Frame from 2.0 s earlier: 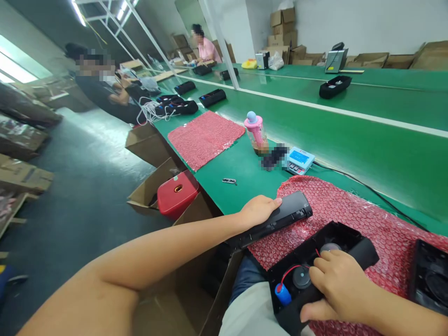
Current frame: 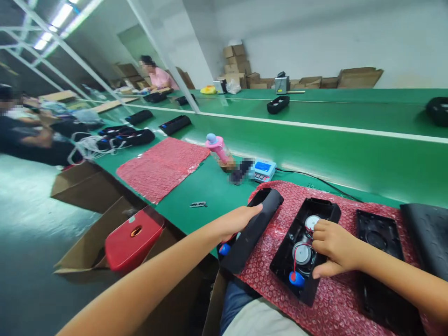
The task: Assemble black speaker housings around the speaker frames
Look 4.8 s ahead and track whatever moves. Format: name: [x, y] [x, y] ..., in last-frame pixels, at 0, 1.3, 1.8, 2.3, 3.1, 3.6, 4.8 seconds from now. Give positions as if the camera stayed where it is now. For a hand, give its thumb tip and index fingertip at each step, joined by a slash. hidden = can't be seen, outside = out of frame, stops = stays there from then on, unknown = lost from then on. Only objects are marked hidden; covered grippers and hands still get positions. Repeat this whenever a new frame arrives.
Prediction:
black speaker frame with drivers and blue battery: [251, 231] [271, 221] [271, 221] [271, 221] hidden hidden hidden
black speaker frame with drivers and blue battery: [305, 248] [331, 251] stops
black patterned speaker cover: [384, 266] [315, 263] [240, 222] [259, 237] [268, 223] [267, 221] [269, 231]
black patterned speaker cover: [428, 238] [428, 238] [428, 238] outside outside hidden [334, 256]
black panel with round grille: hidden hidden hidden hidden hidden outside [406, 227]
right hand: [316, 280]/[320, 258] outside/[339, 280] [435, 268]/[437, 249] [427, 254]/outside [431, 258]/outside outside/[421, 250] unknown

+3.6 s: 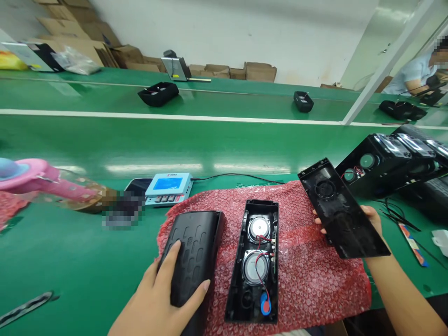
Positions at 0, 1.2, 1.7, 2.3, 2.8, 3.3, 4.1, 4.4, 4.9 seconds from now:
black speaker frame with drivers and blue battery: hidden hidden hidden hidden hidden [145, 296] [114, 314] [103, 319] [110, 310]
black patterned speaker cover: [189, 261] [193, 274] [192, 275] [196, 269] [173, 276] [148, 276] [147, 273] stops
black patterned speaker cover: hidden [266, 261] [266, 261] [267, 264] [267, 263] [266, 275] [250, 266] [250, 266] [250, 258]
black panel with round grille: [343, 210] [310, 196] stops
left hand: [200, 275]/[174, 246] [209, 272]/[182, 238] [207, 277]/[182, 240] [214, 285]/[185, 239] [176, 292]/[158, 239] [156, 289]/[142, 252] stops

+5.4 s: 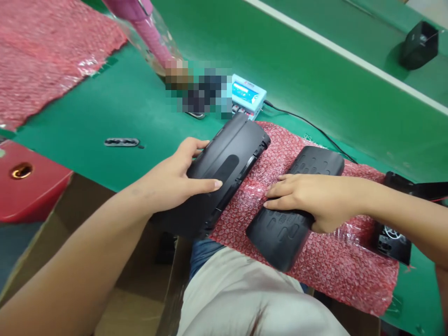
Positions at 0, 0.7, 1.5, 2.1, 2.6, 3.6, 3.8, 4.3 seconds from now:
black speaker frame with drivers and blue battery: [225, 179] [226, 179] [225, 179] [225, 179] [226, 178] [225, 182] [229, 185] [268, 195]
black patterned speaker cover: [209, 166] [206, 166] [205, 165] [206, 165] [207, 165] [210, 165] [214, 168] [250, 186]
black patterned speaker cover: [297, 207] [303, 209] hidden hidden [283, 201] [276, 200] [277, 202] [310, 216]
right hand: [306, 221]/[264, 211] [316, 226]/[261, 208] unknown

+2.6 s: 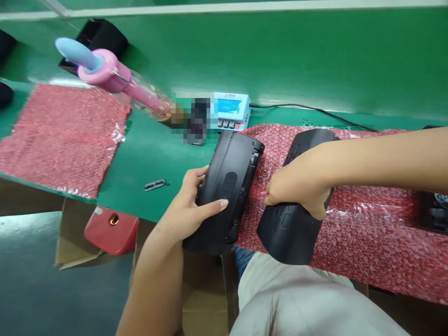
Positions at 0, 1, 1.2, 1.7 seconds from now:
black speaker frame with drivers and blue battery: [232, 193] [235, 195] [239, 197] [276, 199]
black patterned speaker cover: [212, 187] [216, 185] [220, 187] [254, 195]
black patterned speaker cover: [297, 198] [294, 199] [296, 200] [336, 209]
left hand: [230, 194]/[213, 169] [235, 199]/[209, 169] [240, 200]/[211, 168] [267, 215]/[253, 184]
right hand: [279, 200]/[268, 192] [311, 213]/[267, 209] [321, 216]/[280, 210] [344, 232]/[303, 227]

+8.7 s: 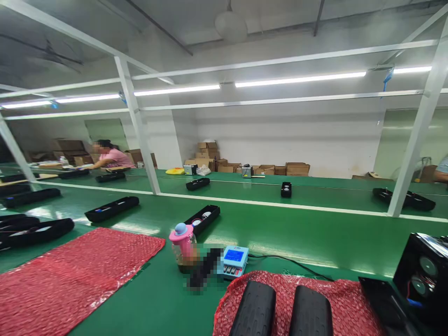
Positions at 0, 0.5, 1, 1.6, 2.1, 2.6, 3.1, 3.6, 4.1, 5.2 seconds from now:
black speaker frame with drivers and blue battery: hidden hidden [251, 298] [288, 245] [269, 287] [269, 320] hidden hidden hidden hidden
black speaker frame with drivers and blue battery: hidden hidden hidden hidden hidden hidden hidden [331, 312] [310, 261] [305, 265]
black patterned speaker cover: [255, 310] [244, 304] [232, 297] [280, 245] [259, 285] [252, 319] [233, 331] stops
black patterned speaker cover: [311, 313] [311, 313] [311, 313] [311, 313] [311, 313] [311, 313] [329, 333] [319, 296] [295, 256] [285, 258]

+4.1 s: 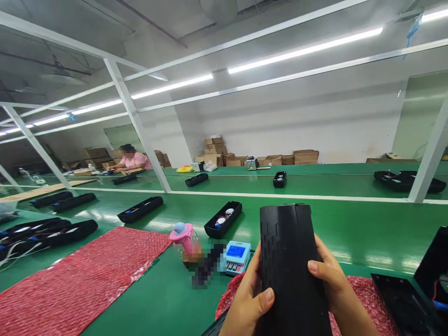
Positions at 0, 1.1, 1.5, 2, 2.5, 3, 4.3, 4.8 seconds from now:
black speaker frame with drivers and blue battery: [305, 271] [300, 274] [296, 274] [297, 269] [297, 265] [298, 267] [311, 285] [303, 287]
black patterned speaker cover: [281, 271] [259, 264] [256, 262] [253, 260] [256, 259] [254, 260] [261, 275] [261, 277]
left hand: [269, 288]/[267, 242] [297, 320]/[266, 237] [295, 300]/[262, 241] [296, 302]/[260, 239] [297, 299]/[261, 238] [297, 303]/[263, 239] outside/[279, 244] [301, 321]/[284, 238]
right hand: [311, 265]/[298, 231] [297, 264]/[308, 234] [289, 264]/[303, 233] [285, 287]/[302, 229] [288, 268]/[303, 229] [292, 266]/[306, 229] [331, 248]/[305, 244] [321, 239]/[298, 228]

